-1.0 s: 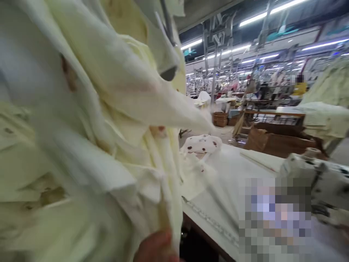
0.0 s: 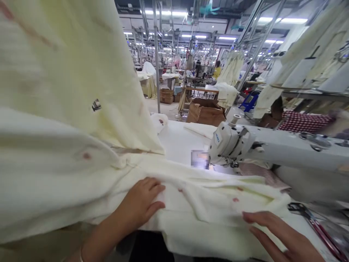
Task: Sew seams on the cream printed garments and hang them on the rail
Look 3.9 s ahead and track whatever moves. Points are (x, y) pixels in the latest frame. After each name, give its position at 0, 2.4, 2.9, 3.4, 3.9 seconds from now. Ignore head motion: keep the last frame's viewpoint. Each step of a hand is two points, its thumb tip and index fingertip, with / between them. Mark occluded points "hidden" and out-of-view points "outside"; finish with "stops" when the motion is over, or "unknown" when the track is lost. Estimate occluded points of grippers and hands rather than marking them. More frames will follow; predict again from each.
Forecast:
cream printed garment: (158, 193) hidden (70, 223) (156, 178) (169, 176)
white plastic clip hanger: hidden (72, 70) outside hidden hidden

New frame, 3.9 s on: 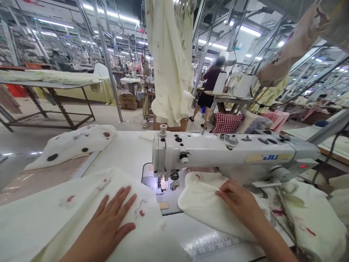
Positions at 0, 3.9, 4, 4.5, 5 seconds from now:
cream printed garment: (98, 215) (99, 227) (100, 227) (101, 226) (85, 220)
small cream printed fabric piece: (221, 204) (216, 191) stops
left hand: (132, 222)/(138, 197) (157, 234)/(158, 209) (158, 235)/(158, 209) (161, 235)/(159, 209) (149, 207)/(153, 188)
right hand: (218, 189)/(223, 196) (193, 261)/outside (191, 255)/(183, 257) (200, 253)/(189, 256) (173, 235)/(165, 237)

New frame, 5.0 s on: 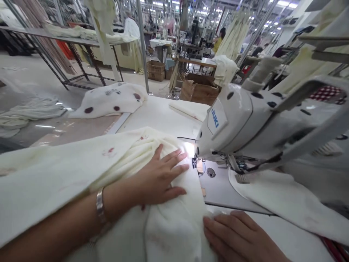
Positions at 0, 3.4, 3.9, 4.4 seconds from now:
cream printed garment: (117, 182) (80, 208) (101, 197) (111, 196)
left hand: (186, 190)/(190, 169) (185, 162)/(186, 162) (202, 203)/(198, 175) (201, 199)/(199, 186)

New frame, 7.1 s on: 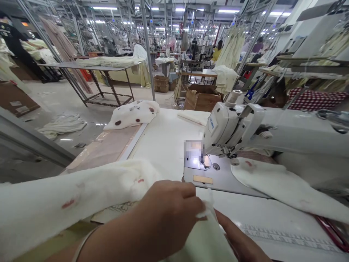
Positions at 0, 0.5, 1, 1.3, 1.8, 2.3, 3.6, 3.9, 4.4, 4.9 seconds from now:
cream printed garment: (115, 200) (108, 201) (128, 197) (131, 197) (133, 189) (142, 179) (142, 160) stops
left hand: (200, 210)/(204, 215) (185, 201)/(187, 215) (194, 161)/(193, 165) (195, 159)/(195, 158) (203, 191)/(205, 172) (204, 187)/(206, 186) (196, 140)/(199, 137) (195, 184)/(201, 178) (199, 178)/(195, 183) (198, 180)/(197, 182)

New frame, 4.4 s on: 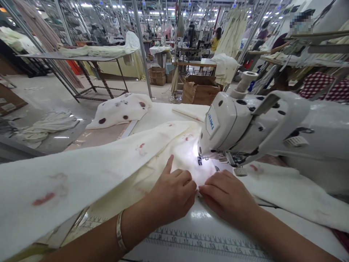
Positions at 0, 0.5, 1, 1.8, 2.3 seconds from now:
cream printed garment: (125, 171) (124, 169) (126, 160) (131, 161) (129, 156)
left hand: (194, 190)/(190, 194) (193, 191)/(193, 192) (197, 172)/(198, 162) (197, 176)/(197, 180) (178, 165)/(186, 161)
right hand: (204, 190)/(202, 190) (202, 192)/(201, 196) (205, 179)/(200, 179) (213, 179)/(207, 172) (217, 171)/(213, 165)

